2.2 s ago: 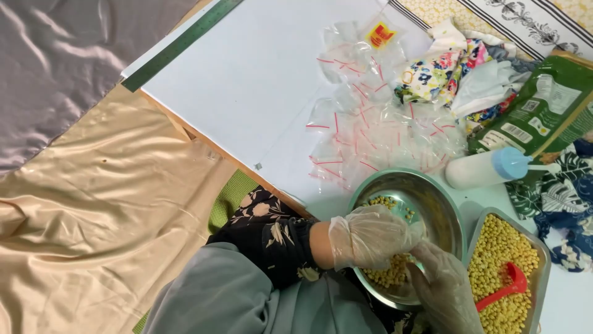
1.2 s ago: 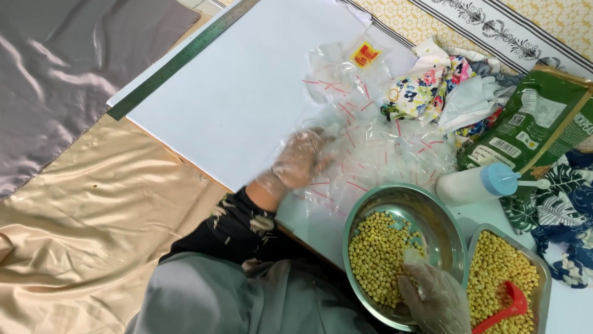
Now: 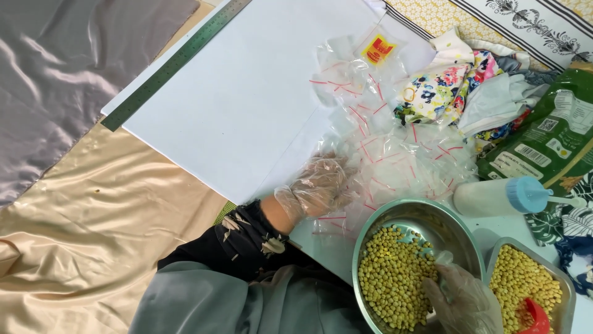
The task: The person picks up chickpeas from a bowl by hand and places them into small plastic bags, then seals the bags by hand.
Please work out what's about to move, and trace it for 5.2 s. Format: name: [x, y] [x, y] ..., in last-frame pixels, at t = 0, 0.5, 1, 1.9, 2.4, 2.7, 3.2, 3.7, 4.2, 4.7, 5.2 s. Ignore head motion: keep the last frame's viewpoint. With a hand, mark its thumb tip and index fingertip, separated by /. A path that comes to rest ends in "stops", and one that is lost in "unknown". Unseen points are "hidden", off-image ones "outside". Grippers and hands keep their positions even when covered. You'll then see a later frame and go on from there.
small clear zip bag with red seal: [332, 224] [329, 237] [332, 261] [357, 275] [391, 295] [440, 314] [435, 325] [419, 316] [432, 312] stops
left hand: [351, 198]/[356, 169] [343, 220]/[353, 187] [328, 290]/[338, 228] [346, 273]/[364, 261] [391, 306]/[406, 290] [437, 326]/[455, 308] outside/[479, 318] outside/[451, 322] [435, 328]/[455, 312] [458, 332]/[464, 322] [440, 331]/[478, 328]
right hand: [430, 287]/[435, 265] [439, 278]/[447, 266] [437, 326]/[446, 320] [382, 307]/[393, 298] [401, 309]/[413, 311] [457, 329]/[470, 326] outside [443, 329]/outside outside/[453, 319] [431, 320]/[445, 311] [434, 317]/[447, 308]

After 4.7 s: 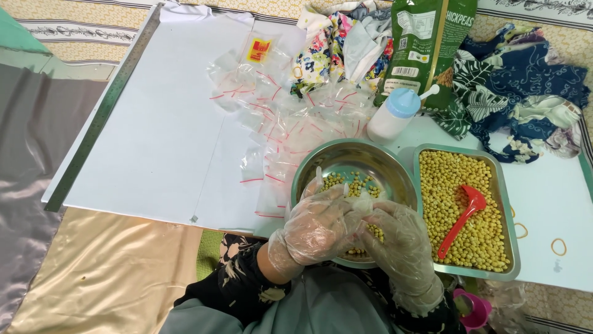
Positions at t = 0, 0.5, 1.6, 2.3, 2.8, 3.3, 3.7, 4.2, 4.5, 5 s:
small clear zip bag with red seal: [357, 225] [365, 225] [361, 230] [362, 230] [367, 233] [366, 227] [360, 222] [359, 226] [358, 223] [349, 212]
left hand: [360, 223]/[359, 213] [359, 233]/[374, 214] [370, 238]/[369, 221] [373, 238]/[367, 216] [369, 235]/[380, 223] [368, 235]/[372, 227] [371, 248]/[368, 219] [373, 232]/[365, 207] [369, 230]/[366, 210] [358, 216]/[352, 204]
right hand: [360, 232]/[365, 219] [369, 230]/[372, 218] [354, 230]/[360, 228] [362, 227]/[363, 231] [368, 222]/[361, 225] [365, 227]/[366, 221] [367, 223]/[376, 221] [364, 222]/[368, 226] [359, 226]/[369, 221] [381, 221]/[379, 207]

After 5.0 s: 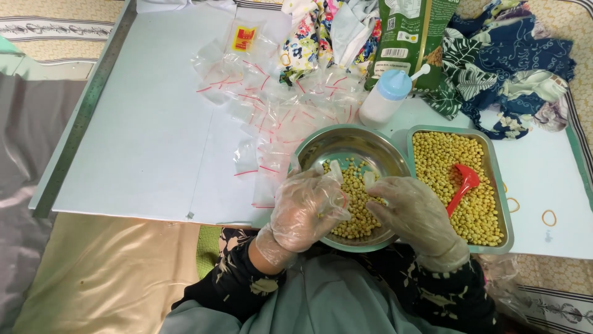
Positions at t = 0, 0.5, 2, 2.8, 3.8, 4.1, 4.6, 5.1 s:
left hand: [346, 204]/[339, 192] [346, 209]/[341, 182] [354, 204]/[352, 175] [350, 203]/[346, 171] [353, 207]/[349, 175] [351, 199]/[345, 165] [344, 202]/[348, 171] [351, 203]/[349, 179]
right hand: [370, 207]/[367, 193] [346, 221]/[349, 207] [358, 222]/[347, 198] [374, 189]/[366, 186] [365, 206]/[358, 195] [339, 239]/[340, 207] [371, 200]/[368, 200] [351, 190]/[347, 190]

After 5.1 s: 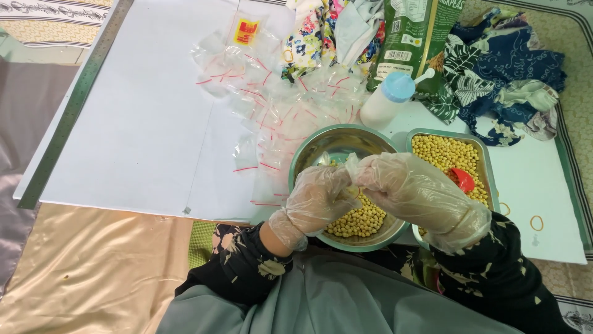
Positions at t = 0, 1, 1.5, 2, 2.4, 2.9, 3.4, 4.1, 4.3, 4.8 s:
small clear zip bag with red seal: [350, 192] [351, 191] [353, 195] [355, 196] [354, 196] [354, 195] [352, 192] [360, 187] stops
left hand: [356, 201]/[355, 176] [359, 203]/[358, 172] [360, 202]/[360, 176] [356, 205]/[365, 175] [356, 208]/[361, 178] [352, 206]/[359, 178] [356, 203]/[359, 169] [353, 202]/[369, 179] [355, 204]/[369, 178] [356, 203]/[354, 194]
right hand: [360, 187]/[355, 188] [355, 220]/[355, 200] [344, 228]/[353, 206] [379, 196]/[374, 193] [365, 188]/[361, 187] [374, 201]/[369, 194] [366, 200]/[365, 194] [365, 205]/[367, 191] [359, 204]/[363, 191] [362, 205]/[361, 198]

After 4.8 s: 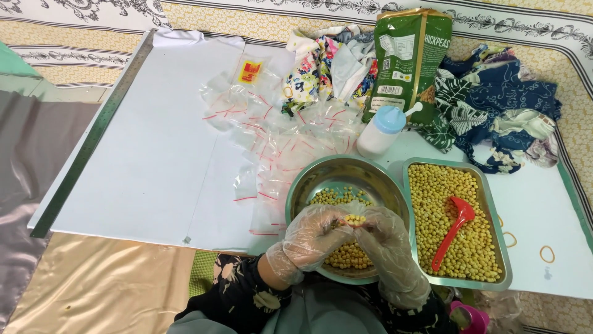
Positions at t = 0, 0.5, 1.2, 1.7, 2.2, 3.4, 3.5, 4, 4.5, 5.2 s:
left hand: [348, 234]/[346, 226] [344, 232]/[339, 226] [345, 238]/[345, 223] [347, 234]/[342, 229] [344, 226]/[331, 232] [344, 228]/[338, 231] [343, 226]/[341, 228] [341, 221]/[339, 221] [346, 227]/[341, 225] [342, 227]/[337, 222]
right hand: [356, 236]/[355, 229] [353, 240]/[358, 232] [352, 240]/[356, 234] [354, 240]/[358, 232] [369, 233]/[366, 232] [355, 237]/[358, 243] [357, 232]/[356, 236] [355, 231]/[358, 226] [364, 229]/[361, 229] [365, 234]/[363, 228]

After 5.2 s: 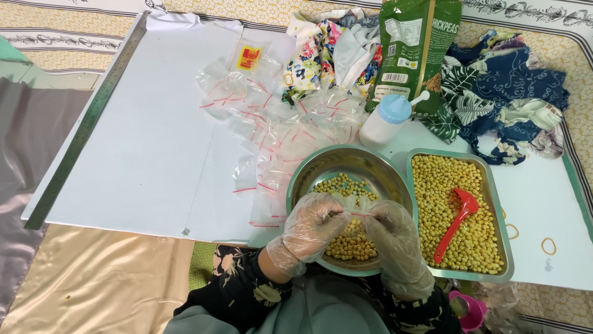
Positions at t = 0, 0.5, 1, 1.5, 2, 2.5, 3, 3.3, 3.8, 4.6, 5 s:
small clear zip bag with red seal: [355, 220] [354, 221] [353, 224] [349, 228] [347, 231] [347, 231] [337, 235] [337, 235] [344, 233] stops
left hand: [344, 219]/[339, 213] [344, 218]/[340, 213] [351, 229]/[349, 222] [340, 228]/[337, 227] [343, 236]/[340, 235] [336, 232]/[334, 229] [332, 227]/[334, 230] [326, 224]/[330, 230] [355, 242]/[338, 226] [337, 233]/[347, 227] [338, 230]/[340, 232]
right hand: [367, 226]/[366, 219] [368, 224]/[368, 218] [355, 231]/[356, 231] [362, 232]/[363, 230] [354, 236]/[354, 231] [359, 234]/[363, 233] [341, 235]/[347, 228] [347, 237]/[354, 230] [347, 233]/[356, 228] [355, 237]/[357, 226] [349, 234]/[357, 229]

